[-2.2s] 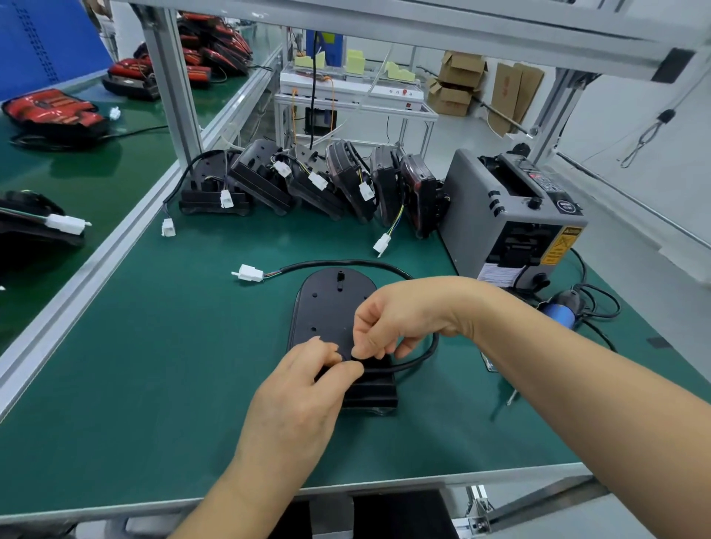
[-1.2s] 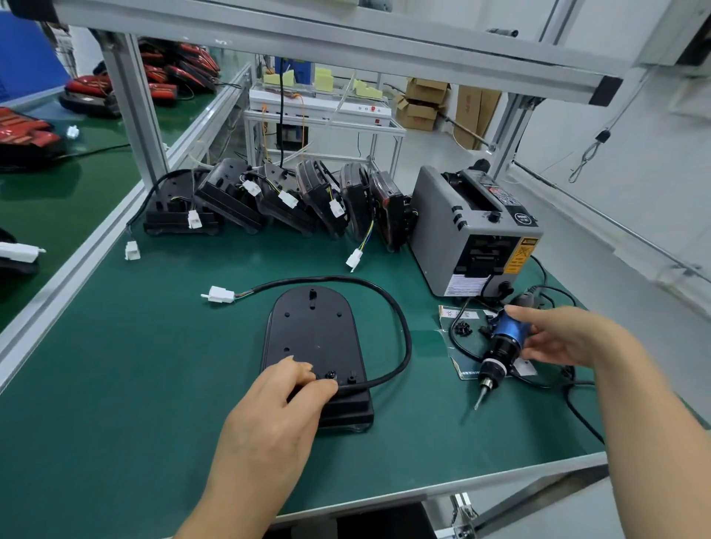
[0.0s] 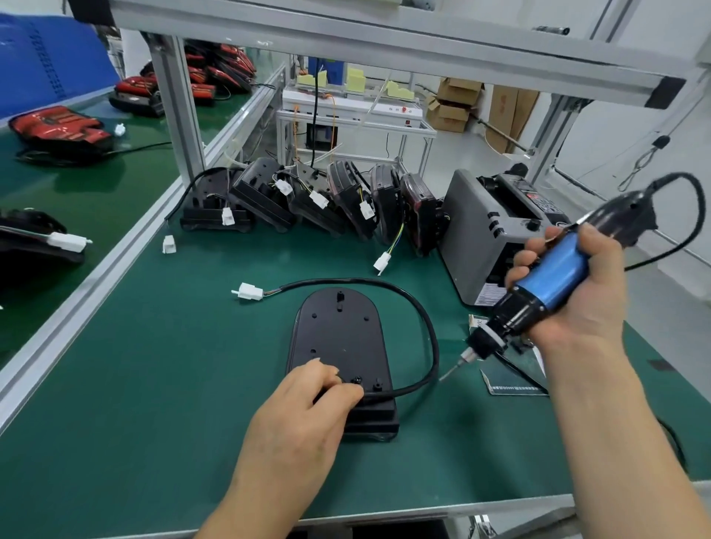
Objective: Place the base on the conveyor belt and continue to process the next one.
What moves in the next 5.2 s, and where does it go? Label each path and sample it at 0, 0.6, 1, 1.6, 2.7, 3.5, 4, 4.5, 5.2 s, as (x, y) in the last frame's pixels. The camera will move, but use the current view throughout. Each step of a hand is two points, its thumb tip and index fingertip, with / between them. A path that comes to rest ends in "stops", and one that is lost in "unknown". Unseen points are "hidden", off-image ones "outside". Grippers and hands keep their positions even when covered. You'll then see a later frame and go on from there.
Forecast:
blue and black electric screwdriver: (558, 272) (424, 236) (410, 238) (396, 239) (358, 245) (511, 250) (584, 335) (564, 341) (553, 347)
left hand: (338, 399)/(350, 395) (338, 400)/(351, 392) (337, 403)/(349, 390) (335, 403)/(350, 391) (336, 400)/(347, 391) (345, 398)/(352, 394) (349, 395)/(353, 392) stops
right hand: (570, 228)/(545, 234) (437, 188)/(425, 197) (428, 188)/(415, 196) (419, 188)/(405, 197) (362, 202)/(365, 214) (531, 203)/(506, 211) (584, 291)/(578, 313) (554, 308)/(554, 336) (561, 332)/(610, 331)

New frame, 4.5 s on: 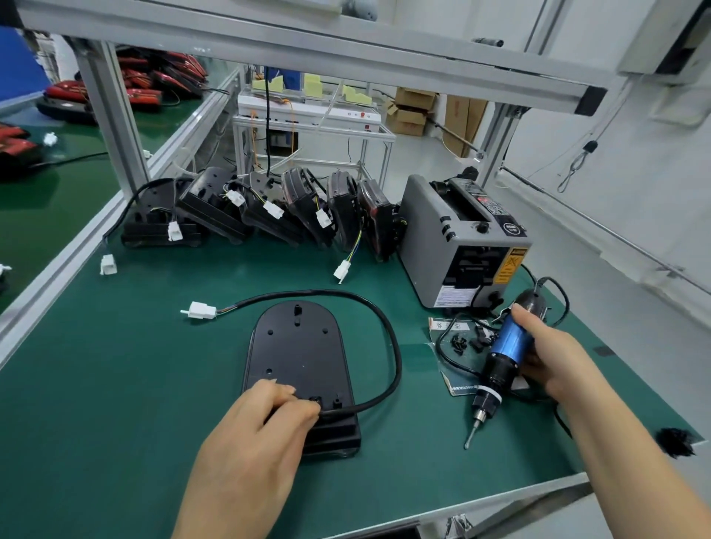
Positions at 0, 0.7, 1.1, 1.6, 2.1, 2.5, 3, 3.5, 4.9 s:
blue and black electric screwdriver: (513, 339) (505, 345) (500, 347) stops
small piece of black tape: hidden hidden hidden hidden hidden (386, 298) (275, 375) (275, 371) hidden
left hand: (309, 413)/(312, 412) (309, 414)/(316, 410) (310, 414)/(317, 412) (309, 413)/(312, 413) (307, 415)/(309, 416) (296, 391)/(305, 384) (248, 369)/(257, 331) (247, 370)/(254, 330) (220, 429)/(258, 381)
right hand: (506, 306)/(508, 332) (514, 328)/(558, 323) (484, 274)/(482, 276) (480, 261)/(481, 268) (482, 262)/(488, 268) (387, 293)/(388, 302) (265, 363)/(274, 367) (264, 359)/(276, 368) (266, 355)/(277, 355)

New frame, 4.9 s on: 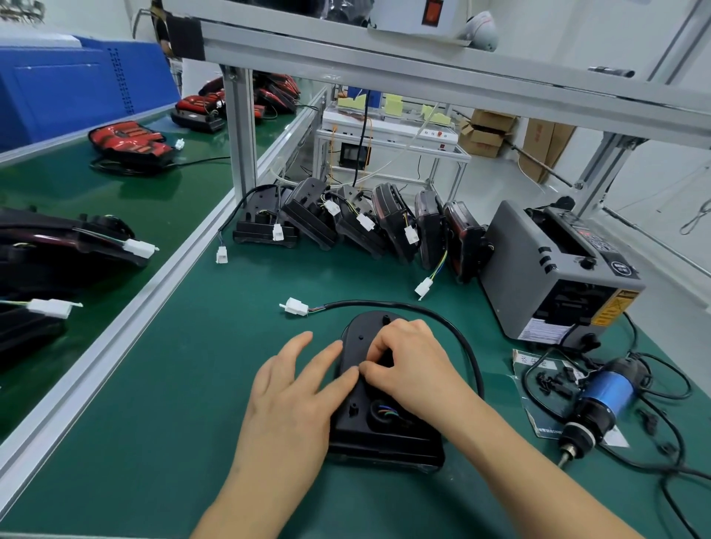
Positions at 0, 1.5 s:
left hand: (309, 419)/(348, 381) (308, 355)/(298, 362)
right hand: (357, 358)/(368, 360) (445, 375)/(452, 363)

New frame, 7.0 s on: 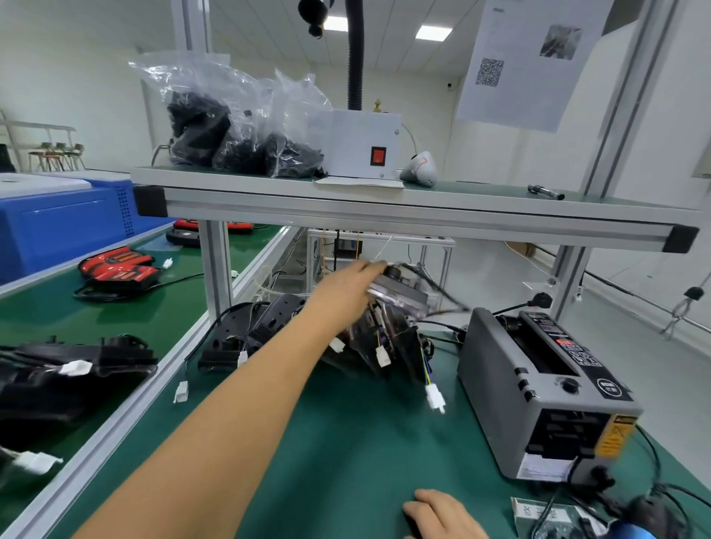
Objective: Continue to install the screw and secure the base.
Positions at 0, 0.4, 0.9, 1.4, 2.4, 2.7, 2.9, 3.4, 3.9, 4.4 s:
black lamp base with cable: (394, 292) (323, 269) (287, 347) (343, 528) outside outside outside outside outside outside
small black cable clamp: hidden hidden hidden hidden hidden hidden hidden hidden (434, 440) (405, 324)
left hand: (369, 291)/(386, 256) (308, 276)/(301, 242) (271, 375)/(263, 321) outside/(328, 530) outside outside outside outside (404, 528)/(430, 495) (410, 524)/(413, 454)
right hand: (394, 493)/(399, 517) outside (390, 526)/(394, 474) (399, 535)/(380, 518) outside outside (572, 538)/(551, 529) outside/(581, 536) (431, 440)/(431, 443) (420, 325)/(423, 326)

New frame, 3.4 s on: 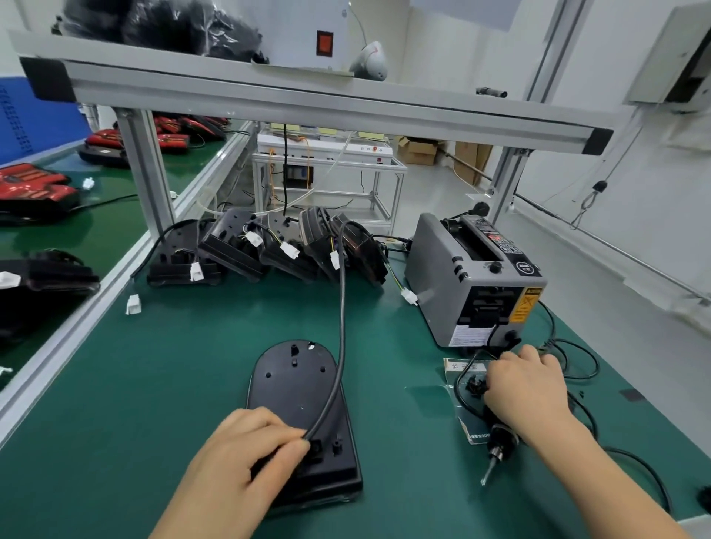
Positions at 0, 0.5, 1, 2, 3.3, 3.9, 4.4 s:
black lamp base with cable: (304, 420) (306, 431) (314, 407) (296, 394) (280, 419) stops
small black cable clamp: hidden (382, 311) (357, 220) (410, 215) (323, 418) (312, 412) (311, 454)
left hand: (310, 438)/(316, 458) (358, 376)/(379, 350) (362, 373)/(364, 324) (339, 405)/(372, 383) (297, 448)/(298, 453) (304, 412)/(308, 417) (295, 447)/(302, 451)
right hand: (500, 379)/(493, 377) (379, 313)/(380, 314) (371, 220)/(373, 221) (407, 213)/(402, 214) (327, 426)/(318, 417) (316, 427)/(307, 412) (309, 465)/(308, 467)

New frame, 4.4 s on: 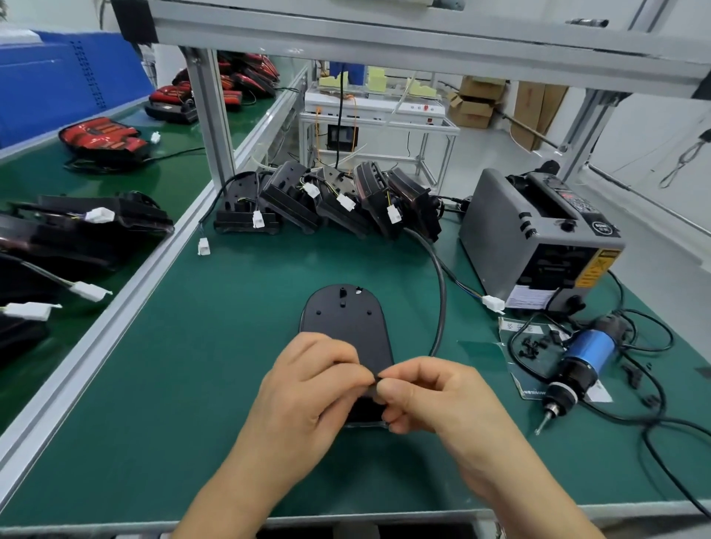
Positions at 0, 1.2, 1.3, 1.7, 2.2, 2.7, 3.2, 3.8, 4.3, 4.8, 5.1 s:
small black cable clamp: (375, 380) (359, 377) (360, 377) (361, 385) (364, 381) (369, 385) (368, 389) (367, 388) (369, 381) (366, 383) (364, 385)
left hand: (361, 373)/(366, 377) (353, 382)/(354, 378) (352, 382)/(354, 380) (355, 361)/(367, 369) (368, 363)/(361, 382) (365, 370)/(359, 388) (366, 372)/(360, 391) (363, 371)/(359, 389) (366, 366)/(363, 387) stops
right hand: (374, 389)/(374, 389) (360, 375)/(383, 369) (364, 373)/(381, 357) (368, 389)/(381, 388) (374, 376)/(381, 378) (394, 373)/(396, 371) (525, 341)/(530, 347) (531, 342)/(531, 355) (376, 365)/(379, 373) (371, 374)/(371, 383) (363, 376)/(366, 387)

